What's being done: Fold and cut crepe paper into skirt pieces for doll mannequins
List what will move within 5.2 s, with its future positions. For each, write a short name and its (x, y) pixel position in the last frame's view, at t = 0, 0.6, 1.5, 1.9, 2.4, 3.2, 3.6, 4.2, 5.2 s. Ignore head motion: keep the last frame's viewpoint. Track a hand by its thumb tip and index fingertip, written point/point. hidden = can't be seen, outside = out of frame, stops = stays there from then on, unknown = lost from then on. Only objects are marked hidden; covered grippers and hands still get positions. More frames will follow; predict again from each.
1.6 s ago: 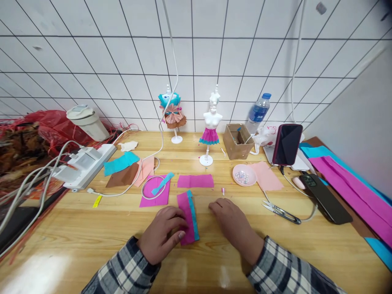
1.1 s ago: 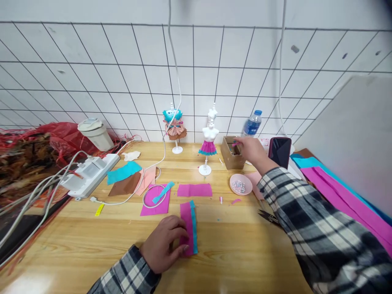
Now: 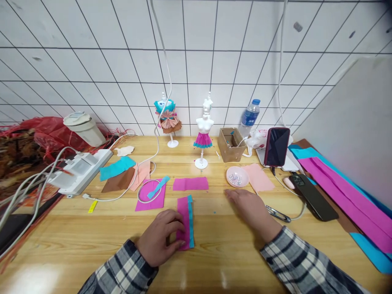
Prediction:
thin white tape roll: (149, 191) (149, 191) (141, 191) (151, 186) (176, 195) (173, 197) (171, 197) (172, 207) (171, 201)
left hand: (183, 239)/(186, 234) (188, 248)/(192, 237) (129, 185)/(131, 189) (149, 198)/(157, 191) (178, 215)/(185, 201) (178, 212)/(185, 202) (175, 211)/(179, 208) (179, 216)/(180, 211) (175, 215)/(179, 207)
right hand: (235, 197)/(229, 194) (249, 147)/(238, 144) (232, 198)/(226, 193) (226, 202)/(218, 196) (183, 204)/(178, 186) (191, 199)/(191, 200) (189, 201)/(190, 203) (188, 205)/(188, 207) (190, 204)/(191, 205)

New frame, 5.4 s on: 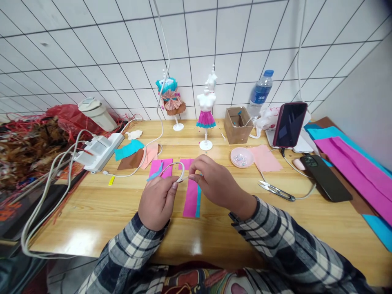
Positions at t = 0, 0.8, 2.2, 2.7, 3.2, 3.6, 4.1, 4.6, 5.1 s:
thin white tape roll: (173, 173) (176, 174) (177, 183) (176, 188) (165, 171) (174, 180) (179, 162) (176, 161) (187, 170)
left hand: (176, 184)/(180, 180) (179, 184)/(183, 181) (183, 186)/(184, 183) (183, 186)/(183, 191) (168, 182)/(170, 183) (174, 188)/(179, 181) (194, 177)/(182, 151) (183, 172)/(184, 163) (192, 173)/(192, 162)
right hand: (191, 175)/(191, 176) (194, 172)/(194, 175) (188, 179)/(190, 180) (185, 181)/(187, 183) (191, 180)/(191, 181) (192, 183)/(195, 185) (198, 175)/(197, 178) (190, 179)/(186, 172) (197, 176)/(194, 171)

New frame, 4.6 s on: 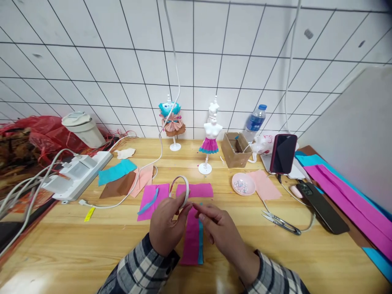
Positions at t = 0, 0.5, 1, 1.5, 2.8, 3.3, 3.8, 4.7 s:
thin white tape roll: (179, 192) (192, 202) (188, 203) (192, 214) (195, 214) (194, 209) (193, 209) (156, 205)
short white strip of tape: hidden hidden hidden hidden hidden hidden (207, 223) (205, 268)
left hand: (188, 206)/(189, 194) (199, 208)/(195, 191) (201, 212)/(191, 195) (204, 231)/(199, 203) (202, 229)/(211, 227) (200, 226)/(208, 221) (197, 225)/(202, 226) (164, 211)/(160, 208)
right hand: (197, 216)/(191, 205) (204, 211)/(200, 204) (205, 219)/(199, 213) (210, 211)/(209, 213) (216, 202)/(208, 193) (216, 213)/(215, 215) (217, 222)/(212, 224) (214, 270)/(213, 266)

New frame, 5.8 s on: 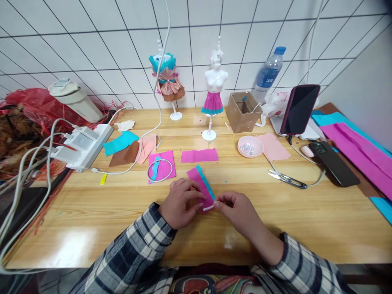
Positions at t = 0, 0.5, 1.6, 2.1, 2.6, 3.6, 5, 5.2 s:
magenta crepe paper piece with blue trim: (202, 188) (202, 188) (202, 187) (200, 186) (201, 187) (198, 188) (215, 195) (219, 199)
short white strip of tape: (208, 208) (209, 208) (208, 207) (210, 206) (211, 206) (209, 204) (220, 176) (218, 178)
left hand: (201, 203)/(207, 200) (203, 203)/(206, 199) (209, 208)/(206, 197) (209, 207)/(211, 202) (208, 208)/(210, 203) (205, 203)/(207, 196) (218, 177)/(215, 180) (218, 181)/(216, 184)
right hand: (215, 203)/(214, 208) (215, 203)/(213, 207) (216, 203)/(218, 208) (218, 206)/(214, 204) (224, 215)/(214, 209) (217, 199)/(216, 200) (221, 175)/(221, 178) (220, 177)/(220, 181)

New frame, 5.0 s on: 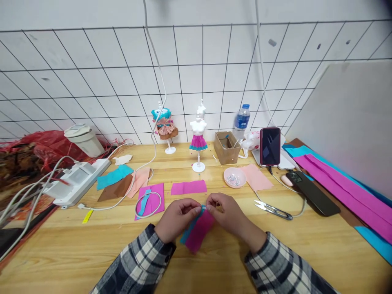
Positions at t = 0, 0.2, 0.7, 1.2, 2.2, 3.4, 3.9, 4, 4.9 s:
magenta crepe paper piece with blue trim: (198, 228) (202, 232) (207, 233) stops
right hand: (208, 207)/(208, 211) (207, 210)/(208, 213) (204, 208)/(200, 208) (204, 210)/(204, 214) (204, 210)/(201, 210) (205, 208)/(202, 209) (203, 210)/(199, 209) (204, 210)/(198, 209) (205, 208)/(203, 208)

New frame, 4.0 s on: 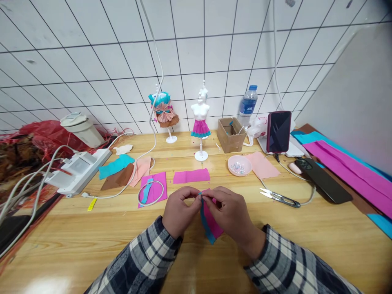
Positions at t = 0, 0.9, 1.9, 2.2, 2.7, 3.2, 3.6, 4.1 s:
magenta crepe paper piece with blue trim: (211, 219) (213, 219) (213, 220) (213, 220) (213, 215) (202, 209) (203, 209) (204, 217)
short white strip of tape: hidden hidden hidden hidden (212, 187) (232, 156) (236, 120) hidden
left hand: (200, 196)/(202, 198) (203, 197)/(205, 200) (202, 199)/(202, 204) (203, 199)/(204, 203) (204, 196)/(203, 197) (191, 194)/(191, 191) (193, 194)/(195, 194) (197, 198)/(196, 195)
right hand: (207, 198)/(200, 197) (208, 196)/(206, 196) (208, 199)/(205, 199) (209, 198)/(207, 199) (214, 185)/(216, 188) (234, 156)/(242, 157) (238, 122)/(237, 117) (214, 181)/(204, 189)

